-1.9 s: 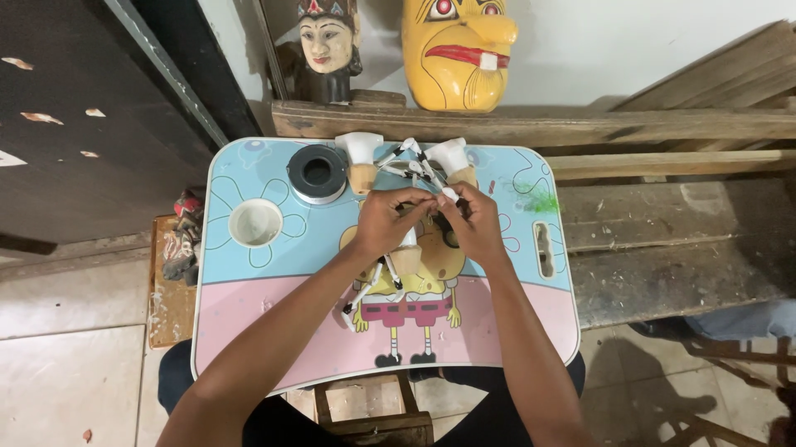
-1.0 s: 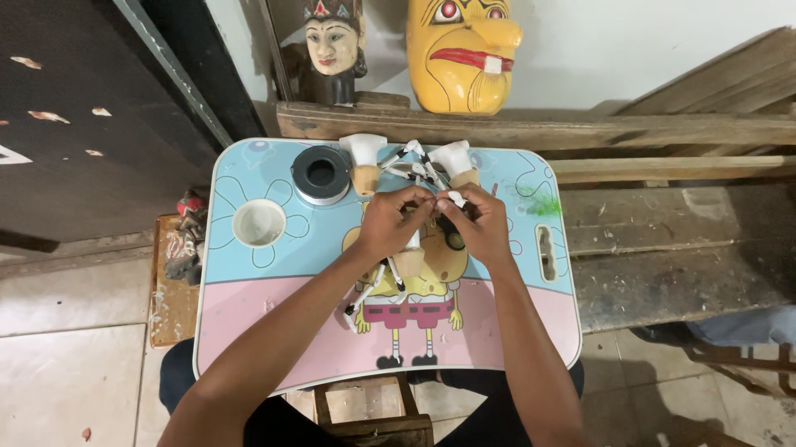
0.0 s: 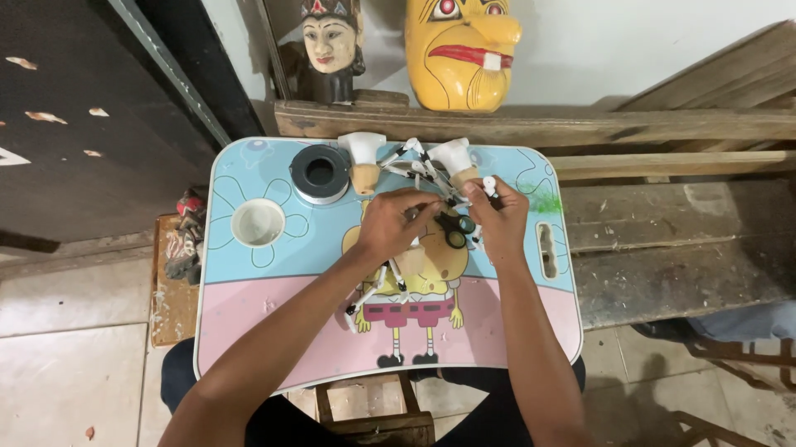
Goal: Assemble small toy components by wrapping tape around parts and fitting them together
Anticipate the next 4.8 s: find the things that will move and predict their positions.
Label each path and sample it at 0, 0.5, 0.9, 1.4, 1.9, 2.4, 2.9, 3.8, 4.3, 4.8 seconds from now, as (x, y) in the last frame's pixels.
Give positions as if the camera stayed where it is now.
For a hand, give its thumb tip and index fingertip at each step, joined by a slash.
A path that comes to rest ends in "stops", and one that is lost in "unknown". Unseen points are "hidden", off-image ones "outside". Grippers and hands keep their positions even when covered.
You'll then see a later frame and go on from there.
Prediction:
white jointed puppet arm with black bands: (491, 191) (471, 196) (473, 195) (452, 189) (445, 190) stops
right hand: (469, 185)/(465, 192) (450, 195)/(448, 196) (451, 196)/(451, 197) (456, 191)/(441, 193) (452, 191)/(437, 202) (455, 193)/(437, 197) (455, 192)/(435, 196) (450, 191)/(436, 179) (451, 191)/(437, 179) (451, 191)/(440, 184)

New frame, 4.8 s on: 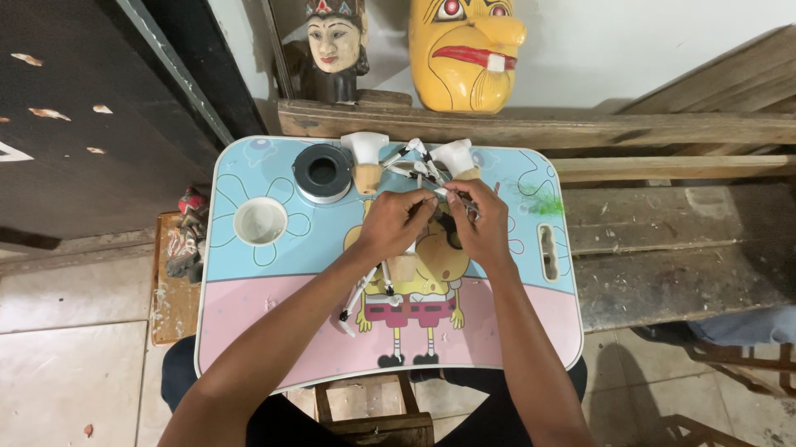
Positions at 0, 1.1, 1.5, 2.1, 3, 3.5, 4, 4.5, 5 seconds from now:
white jointed puppet arm with black bands: (444, 192) (447, 192) (446, 192) (459, 187) (459, 197) (461, 188) (452, 191) (447, 194) (447, 195)
left hand: (429, 201)/(438, 209) (430, 200)/(435, 202) (430, 199)/(436, 200) (430, 200)/(438, 204) (434, 205)/(444, 203) (431, 206)/(439, 199) (426, 199)/(435, 194) stops
right hand: (453, 192)/(443, 185) (451, 192)/(444, 184) (451, 189)/(444, 183) (454, 187)/(453, 179) (445, 197)/(447, 200) (451, 195)/(447, 201) (463, 190)/(448, 191) (459, 198)/(445, 203) (457, 199)/(445, 202)

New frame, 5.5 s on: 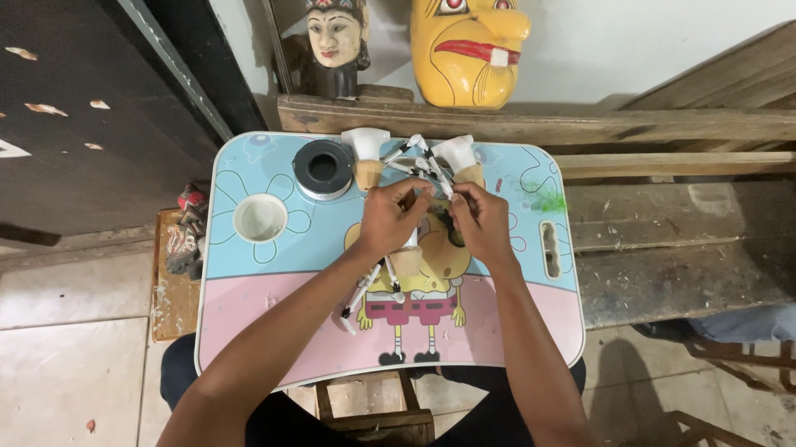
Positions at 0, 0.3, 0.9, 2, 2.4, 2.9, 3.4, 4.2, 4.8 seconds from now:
right hand: (458, 196)/(446, 198) (458, 196)/(445, 199) (455, 199)/(443, 202) (449, 203)/(439, 203) (453, 200)/(440, 199) (452, 199)/(442, 194) (448, 201)/(442, 189) (446, 202)/(442, 189) (442, 204)/(442, 188)

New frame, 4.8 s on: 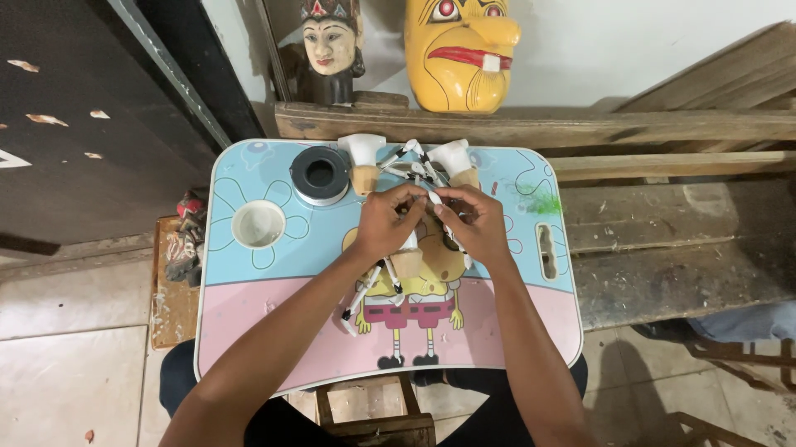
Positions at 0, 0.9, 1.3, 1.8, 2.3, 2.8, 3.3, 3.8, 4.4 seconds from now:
white jointed puppet arm with black bands: (439, 205) (439, 209) (452, 216) (467, 197) (470, 196) (466, 201) (467, 201) (461, 202) (468, 202)
right hand: (438, 207)/(437, 191) (438, 209)/(437, 195) (448, 199)/(445, 188) (438, 204)/(443, 191) (452, 196)/(449, 191) (443, 199)/(442, 192) (450, 195)/(448, 197) (444, 197)/(442, 200) (441, 201)/(443, 194)

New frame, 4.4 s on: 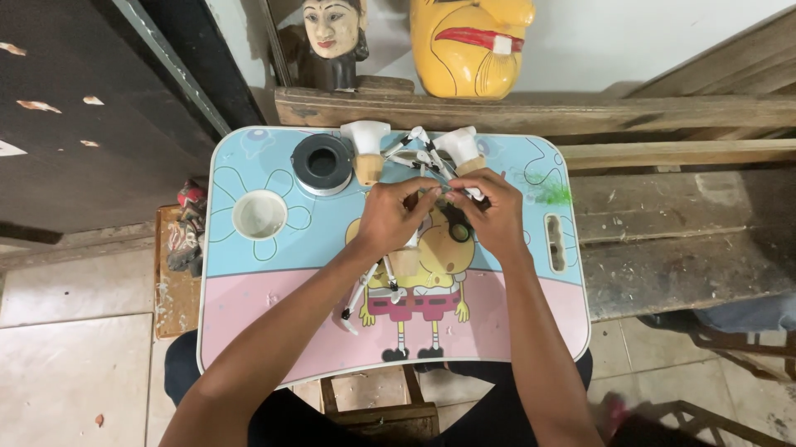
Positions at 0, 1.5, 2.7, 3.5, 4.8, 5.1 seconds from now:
white jointed puppet arm with black bands: (475, 194) (466, 198) (451, 227) (449, 220) stops

